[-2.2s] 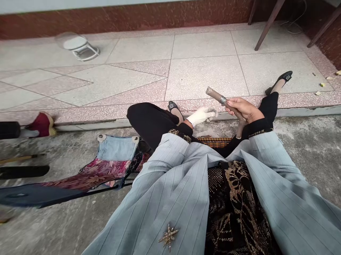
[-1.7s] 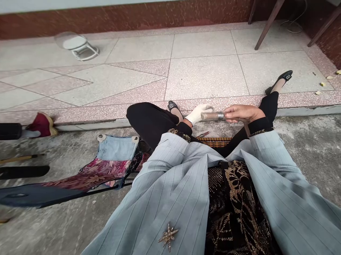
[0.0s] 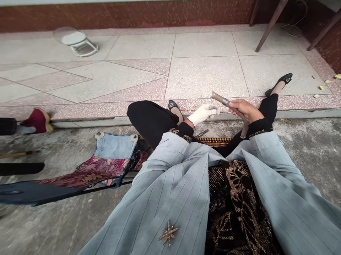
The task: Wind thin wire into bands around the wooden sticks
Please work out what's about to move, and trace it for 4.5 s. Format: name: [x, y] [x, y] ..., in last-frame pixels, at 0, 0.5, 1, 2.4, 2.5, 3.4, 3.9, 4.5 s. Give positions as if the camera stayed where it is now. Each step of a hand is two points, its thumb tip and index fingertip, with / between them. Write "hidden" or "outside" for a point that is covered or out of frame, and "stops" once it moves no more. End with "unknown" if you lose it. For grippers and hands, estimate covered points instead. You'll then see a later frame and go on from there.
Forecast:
bent wooden stick with wire band: [230, 106] [227, 113] [229, 105] [230, 111] [228, 113] [226, 109] [226, 106] [224, 105]
left hand: [218, 112]/[218, 115] [216, 114]/[217, 115] [220, 116]/[220, 118] [218, 113]/[219, 114] [218, 112]/[218, 114] [220, 112]/[221, 114] [216, 109]/[219, 109] [214, 108]/[215, 105]
right hand: [225, 105]/[229, 108] [227, 113]/[228, 116] [225, 105]/[227, 108] [230, 110]/[228, 113] [229, 113]/[229, 117] [225, 109]/[227, 113] [225, 107]/[227, 111] [222, 105]/[221, 98]

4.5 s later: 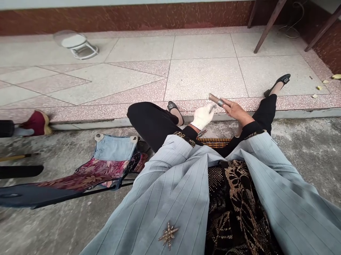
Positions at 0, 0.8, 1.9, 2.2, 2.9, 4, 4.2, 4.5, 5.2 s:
left hand: [213, 109]/[215, 106] [215, 107]/[216, 107] [212, 105]/[214, 105] [213, 105]/[216, 106] [213, 104]/[216, 106] [213, 102]/[215, 102] [211, 102]/[212, 102] [212, 102]/[213, 102] [216, 103]/[215, 105]

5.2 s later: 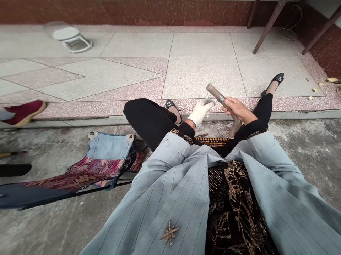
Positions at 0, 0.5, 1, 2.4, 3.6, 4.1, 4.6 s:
bent wooden stick with wire band: [224, 103] [230, 99] [227, 122] [224, 104] [227, 110] [226, 122] [226, 116]
left hand: [215, 103]/[215, 104] [222, 108]/[223, 110] [218, 108]/[219, 110] [215, 112]/[215, 114] [215, 114]/[216, 115] [215, 115]/[216, 117] [216, 117]/[217, 116]
right hand: [223, 100]/[218, 101] [226, 99]/[229, 104] [226, 123]/[234, 124] [220, 101]/[225, 108] [225, 108]/[228, 114] [223, 123]/[231, 124] [225, 115]/[227, 120]

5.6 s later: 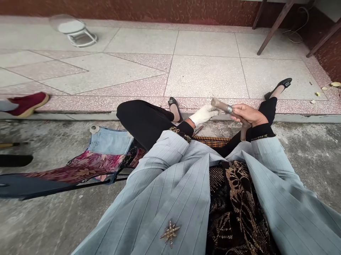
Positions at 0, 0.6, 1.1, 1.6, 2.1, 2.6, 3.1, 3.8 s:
bent wooden stick with wire band: [232, 111] [228, 118] [230, 111] [227, 123] [232, 110] [228, 123] [230, 109] [227, 116]
right hand: [232, 110]/[230, 114] [225, 119]/[234, 123] [225, 109]/[231, 115] [228, 123]/[234, 126] [228, 110]/[233, 115] [227, 123]/[235, 126] [227, 109]/[230, 114] [227, 118]/[232, 119]

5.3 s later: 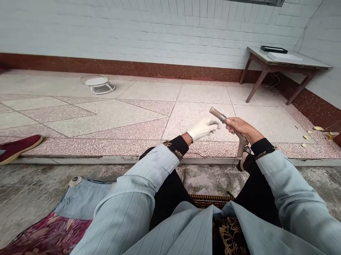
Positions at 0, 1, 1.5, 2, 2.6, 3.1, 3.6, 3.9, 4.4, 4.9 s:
bent wooden stick with wire band: [227, 122] [223, 133] [223, 137] [221, 125] [223, 125] [222, 147] [223, 127] [222, 124] [222, 138] [222, 128]
thin wire: [196, 154] [198, 147] stops
left hand: [218, 127]/[219, 129] [214, 133]/[214, 136] [214, 135]/[215, 137] [215, 128]/[216, 130] [215, 131]/[215, 132] [211, 142]/[212, 144] [216, 131]/[216, 133] [216, 129]/[217, 132] [210, 137]/[211, 138] [215, 133]/[216, 134]
right hand: [224, 120]/[226, 124] [222, 135]/[226, 137] [224, 137]/[227, 142] [220, 126]/[222, 129] [221, 123]/[223, 128] [224, 149]/[225, 151] [222, 129]/[224, 129] [220, 124]/[224, 127] [223, 140]/[222, 143] [221, 129]/[222, 131]

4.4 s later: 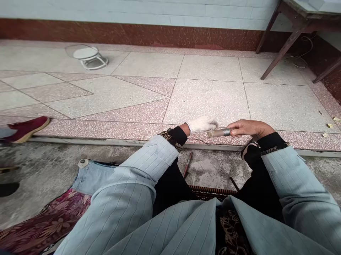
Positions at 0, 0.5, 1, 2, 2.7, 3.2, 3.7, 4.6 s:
bent wooden stick with wire band: [229, 132] [230, 117] [228, 125] [230, 120] [230, 115] [229, 118] [224, 139] [225, 131]
left hand: [214, 127]/[216, 129] [220, 124]/[221, 124] [218, 129]/[219, 129] [218, 125]/[219, 127] [220, 124]/[221, 126] [219, 127]/[220, 129] [214, 132]/[215, 134] unknown
right hand: [230, 135]/[229, 137] [228, 119]/[229, 120] [227, 127]/[228, 131] [227, 121]/[232, 126] [227, 118]/[231, 120] [227, 120]/[233, 125] [225, 141]/[228, 141] [224, 133]/[230, 136]

